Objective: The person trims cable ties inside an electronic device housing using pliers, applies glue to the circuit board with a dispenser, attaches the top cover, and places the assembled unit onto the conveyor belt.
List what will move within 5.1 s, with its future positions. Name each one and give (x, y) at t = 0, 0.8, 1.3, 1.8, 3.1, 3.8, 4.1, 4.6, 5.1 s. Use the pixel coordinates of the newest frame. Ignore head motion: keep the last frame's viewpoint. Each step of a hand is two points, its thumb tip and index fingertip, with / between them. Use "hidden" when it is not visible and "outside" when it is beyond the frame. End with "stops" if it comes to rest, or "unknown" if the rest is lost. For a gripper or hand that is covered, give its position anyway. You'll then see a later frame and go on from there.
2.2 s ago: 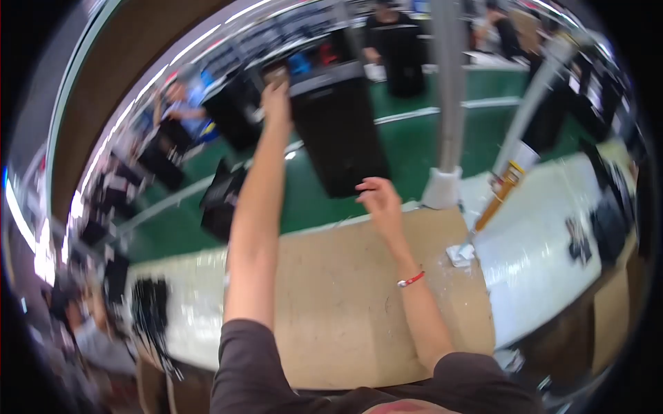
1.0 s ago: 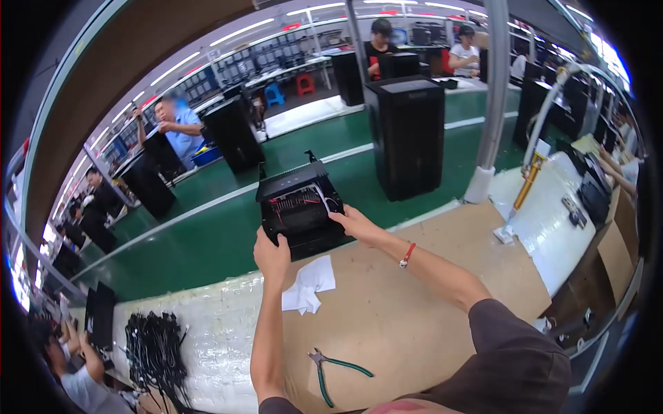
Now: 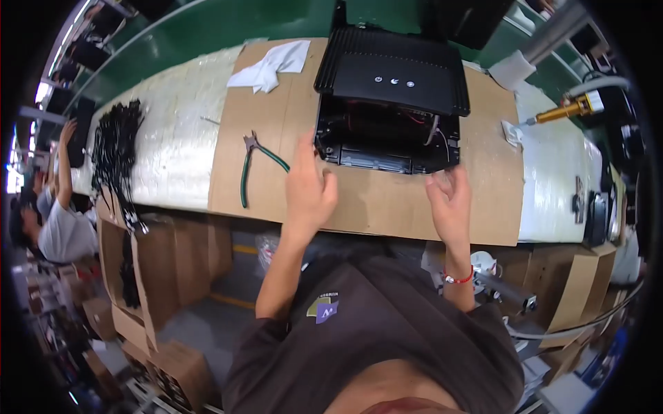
black ribbed top cover with circuit board: (394, 72) (394, 72) (394, 72) (394, 72) (394, 72) (400, 83) (389, 196) (388, 202) (400, 203)
green-handled cutting pliers: (256, 158) (249, 194) (391, 189) (410, 162) (326, 211) (269, 168) stops
left hand: (321, 168)/(301, 131) (278, 199)/(252, 184) (402, 191)/(396, 186) (418, 173)/(423, 168) (322, 219)/(338, 209) (307, 187)/(312, 186) (374, 237)/(390, 189) (366, 218)/(376, 186) (379, 224)/(383, 192)
right hand: (422, 183)/(439, 151) (443, 165)/(451, 162) (451, 167)/(456, 159) (456, 172)/(457, 160) (215, 89)/(213, 85) (406, 61)/(422, 44) (433, 223)/(429, 187) (557, 112)/(564, 118) (571, 100)/(573, 101)

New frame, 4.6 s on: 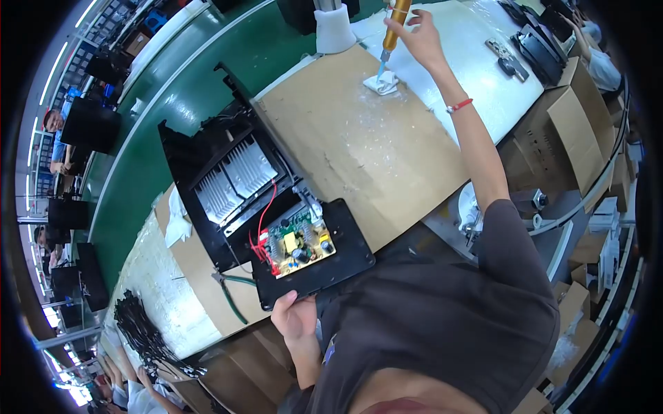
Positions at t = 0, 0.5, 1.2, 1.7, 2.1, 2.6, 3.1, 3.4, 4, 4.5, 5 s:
black ribbed top cover with circuit board: (311, 257) (321, 249) (309, 257) (308, 263) (306, 265) (306, 264) (308, 261) (315, 254) (319, 254) (323, 255) (322, 247)
gold glue dispenser: (396, 23) (387, 9) (282, 144) (265, 146) (263, 150) (260, 149) (278, 143) (288, 141) (293, 163) (300, 154) (277, 141)
left hand: (289, 294)/(283, 261) (301, 291)/(293, 260) (298, 303)/(280, 271) (296, 305)/(282, 274) (295, 303)/(285, 275) (296, 304)/(280, 270) (301, 304)/(282, 269) (299, 300)/(291, 269) unknown
right hand: (391, 23)/(406, 17) (372, 4)/(379, 1) (304, 131)/(296, 77) (293, 132)/(285, 74) (293, 138)/(290, 95) (293, 140)/(280, 90) (307, 136)/(300, 85) (313, 128)/(306, 73) (317, 160)/(310, 114) (319, 149)/(318, 101) (288, 131)/(292, 83)

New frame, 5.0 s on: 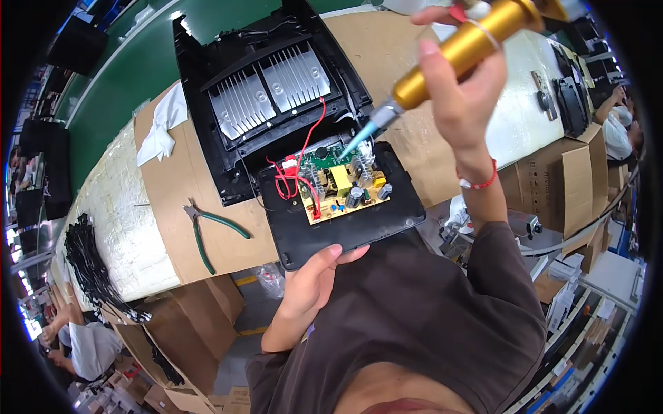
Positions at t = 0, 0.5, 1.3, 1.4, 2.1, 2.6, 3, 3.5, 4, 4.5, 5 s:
black ribbed top cover with circuit board: (342, 203) (336, 200) (335, 202) (335, 203) (335, 203) (335, 202) (344, 211) (343, 210) (333, 199) (355, 205) (357, 205)
gold glue dispenser: (462, 51) (376, 43) (371, 48) (374, 48) (388, 53) (399, 57) (448, 171) (447, 176) (538, 42) (524, 17) (511, 20)
left hand: (332, 250)/(332, 210) (342, 250)/(338, 222) (343, 248)/(336, 221) (343, 248)/(336, 221) (343, 248)/(337, 222) (343, 248)/(339, 219) (336, 248)/(340, 216) (337, 247)/(339, 213) (320, 235)/(277, 216) (316, 247)/(333, 251) (319, 247)/(332, 247)
right hand: (419, 51)/(446, 10) (349, 47)/outside (356, 51)/(388, 12) (358, 53)/(390, 13) unknown

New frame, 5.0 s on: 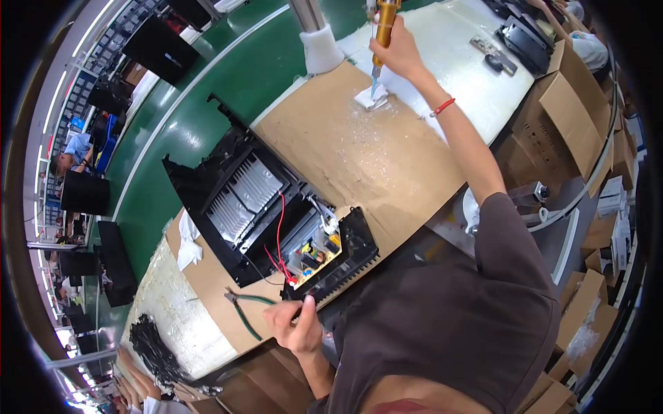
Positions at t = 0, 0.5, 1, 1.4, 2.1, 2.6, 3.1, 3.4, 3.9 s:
black device housing: (247, 199) (251, 207) (253, 208) (244, 201) (237, 186) (236, 192) stops
black ribbed top cover with circuit board: (329, 261) (293, 247) (293, 236) (278, 233) (116, 135) (114, 152) (98, 175) (116, 165) (94, 139)
gold glue dispenser: (384, 27) (371, 6) stops
left hand: (309, 300)/(310, 298) (251, 285)/(241, 260) (249, 257)/(243, 235) (244, 267)/(233, 259) (86, 200)/(126, 184) (112, 89)/(125, 101) (89, 75)/(104, 70) (129, 121)/(126, 89) unknown
right hand: (371, 38)/(387, 20) (335, 226)/(314, 171) (317, 221)/(314, 174) (319, 223)/(314, 175) (164, 38)/(220, 31) (225, 162)/(151, 93) (221, 163)/(166, 84) (223, 156)/(172, 92) (328, 131)/(236, 26)

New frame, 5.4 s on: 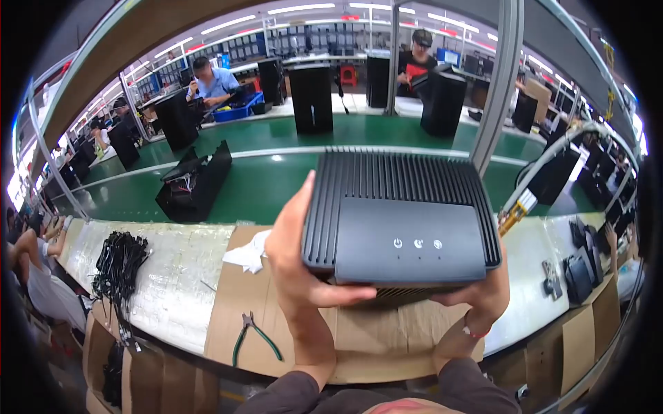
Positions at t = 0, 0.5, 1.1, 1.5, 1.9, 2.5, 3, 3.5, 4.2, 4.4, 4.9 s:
black device housing: (399, 254) (374, 202) (373, 195) (379, 182) (390, 155) (383, 144) (438, 148) stops
black ribbed top cover with circuit board: (402, 217) (409, 188) (409, 188) (404, 169) (408, 132) (391, 95) (389, 114) stops
left hand: (380, 288)/(307, 181) (368, 240)/(315, 171) (346, 205)/(331, 163) (352, 180)/(343, 157) (359, 130)/(350, 122) (360, 92)/(353, 98) (216, 299)/(304, 290) (274, 345)/(365, 369) (294, 352)/(360, 371) (300, 343)/(359, 361) (319, 358)/(366, 371)
right hand: (437, 291)/(454, 228) (409, 227)/(443, 173) (408, 220)/(439, 186) (414, 205)/(435, 186) (408, 203)/(436, 181) (392, 210)/(393, 201) (460, 315)/(403, 285) (480, 356)/(450, 335) (481, 377)/(461, 365) (477, 365)/(457, 350) (474, 373)/(454, 364)

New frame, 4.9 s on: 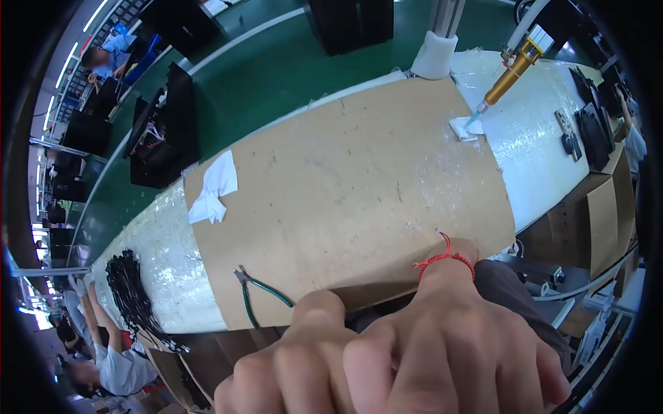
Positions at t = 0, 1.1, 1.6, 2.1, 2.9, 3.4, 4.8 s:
green-handled cutting pliers: (252, 289) (252, 289) (252, 289) (252, 289) (252, 289) (252, 289) (303, 314)
black device housing: (163, 130) (163, 130) (163, 130) (163, 130) (182, 101) (284, 229) (306, 213)
left hand: outside outside (320, 348)/(326, 350) (330, 327)/(320, 340) (178, 131)/(156, 119) (296, 262)/(242, 242) (312, 330)/(307, 299)
right hand: (516, 404)/outside outside outside/(372, 406) (191, 103)/(213, 100) (227, 65)/(224, 89) (364, 146)/(341, 155) (389, 229)/(390, 232)

